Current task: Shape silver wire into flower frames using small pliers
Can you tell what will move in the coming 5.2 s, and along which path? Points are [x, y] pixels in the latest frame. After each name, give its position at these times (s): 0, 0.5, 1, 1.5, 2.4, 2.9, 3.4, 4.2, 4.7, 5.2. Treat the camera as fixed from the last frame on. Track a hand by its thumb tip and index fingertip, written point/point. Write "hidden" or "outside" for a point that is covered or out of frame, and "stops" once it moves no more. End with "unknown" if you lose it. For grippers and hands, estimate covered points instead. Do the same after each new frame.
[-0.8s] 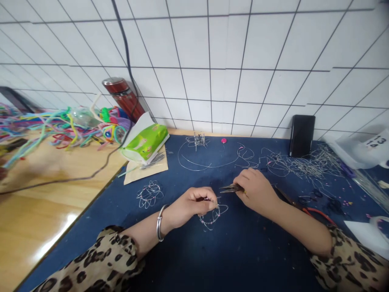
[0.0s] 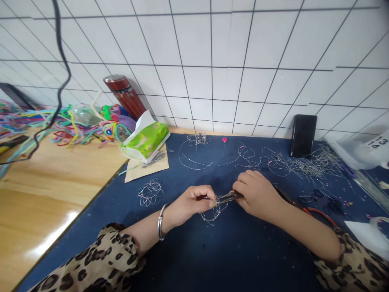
silver wire flower frame: [212, 212] [212, 212] [211, 210] [211, 209] [211, 205] [213, 201] [213, 200] [214, 198] stops
left hand: [216, 204]/[215, 206] [216, 204]/[215, 207] [214, 203]/[214, 206] [216, 200]/[215, 204] [214, 195]/[213, 198] [211, 196]/[212, 201] [211, 194]/[211, 200] stops
right hand: [237, 193]/[238, 193] [239, 193]/[241, 195] [239, 191]/[241, 196] [236, 194]/[238, 196] [233, 195]/[236, 198] [236, 192]/[239, 193] [239, 186]/[242, 189] [239, 184]/[242, 188] stops

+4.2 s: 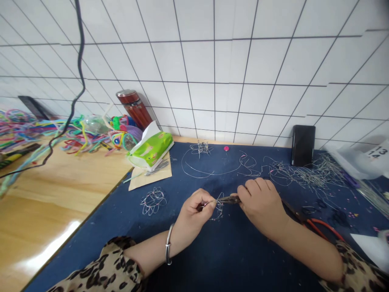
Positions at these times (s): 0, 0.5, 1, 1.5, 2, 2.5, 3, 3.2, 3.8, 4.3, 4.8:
silver wire flower frame: [216, 208] [216, 206] [216, 206] [214, 196] [212, 196] [214, 208] stops
left hand: [214, 202]/[214, 209] [213, 202]/[215, 208] [212, 201]/[214, 207] [209, 198]/[211, 202] [207, 198]/[209, 205] [213, 198]/[215, 204] [212, 200]/[210, 207] [209, 196]/[208, 202] [210, 199]/[211, 205] stops
right hand: [240, 194]/[244, 198] [238, 193]/[242, 197] [237, 194]/[242, 199] [236, 192]/[239, 195] [235, 193]/[236, 195] [234, 195]/[236, 198] [236, 195]/[238, 197] [237, 193]/[239, 195] [237, 192]/[241, 195] [237, 194]/[239, 196] [235, 197]/[238, 199]

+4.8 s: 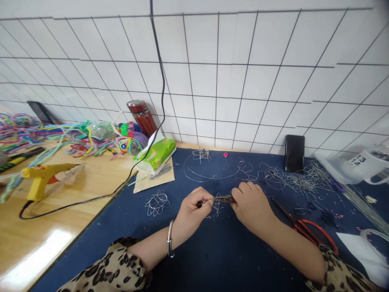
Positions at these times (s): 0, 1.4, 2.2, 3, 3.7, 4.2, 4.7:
silver wire flower frame: [215, 206] [212, 211] [210, 214] [210, 216] [209, 221] stops
left hand: [212, 200]/[214, 206] [212, 201]/[214, 207] [212, 206]/[212, 210] [214, 208]/[214, 213] [211, 215]/[213, 217] [211, 216]/[214, 218] [212, 213]/[213, 214]

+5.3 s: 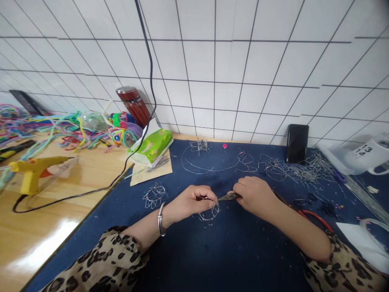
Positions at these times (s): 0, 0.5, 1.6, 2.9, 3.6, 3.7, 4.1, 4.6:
silver wire flower frame: [209, 212] [210, 208] [211, 206] [211, 208] [212, 209] [212, 209] [212, 206] [211, 203]
left hand: [216, 203]/[217, 206] [216, 201]/[217, 204] [215, 199]/[216, 201] [214, 200]/[213, 205] [215, 200]/[217, 203] [214, 198]/[218, 202] [213, 196]/[216, 201] [212, 192]/[212, 202]

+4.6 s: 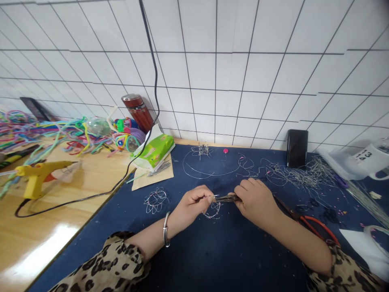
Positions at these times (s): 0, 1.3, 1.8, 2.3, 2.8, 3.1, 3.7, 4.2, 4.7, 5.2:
silver wire flower frame: [212, 208] [210, 218] [210, 218] [210, 218] [210, 217] [210, 216] [215, 212] stops
left hand: [213, 197]/[213, 207] [214, 204]/[215, 213] [213, 205]/[215, 213] [214, 205]/[214, 214] [215, 203]/[215, 210] stops
right hand: [235, 194]/[240, 197] [232, 203]/[235, 203] [231, 202]/[235, 203] [232, 201]/[236, 201] [233, 199]/[237, 200] [233, 199]/[237, 200] [233, 199]/[237, 201] [229, 202]/[236, 205] [232, 200]/[238, 201] [232, 200]/[237, 200]

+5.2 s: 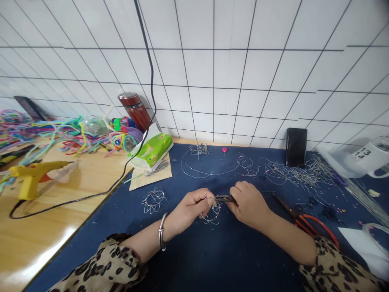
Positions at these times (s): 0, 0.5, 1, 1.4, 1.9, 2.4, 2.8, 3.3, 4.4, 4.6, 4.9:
left hand: [213, 200]/[214, 207] [212, 196]/[213, 202] [214, 196]/[214, 202] [213, 197]/[214, 201] [213, 205]/[211, 211] [213, 208]/[213, 213] [214, 209]/[215, 215] [213, 206]/[213, 210] stops

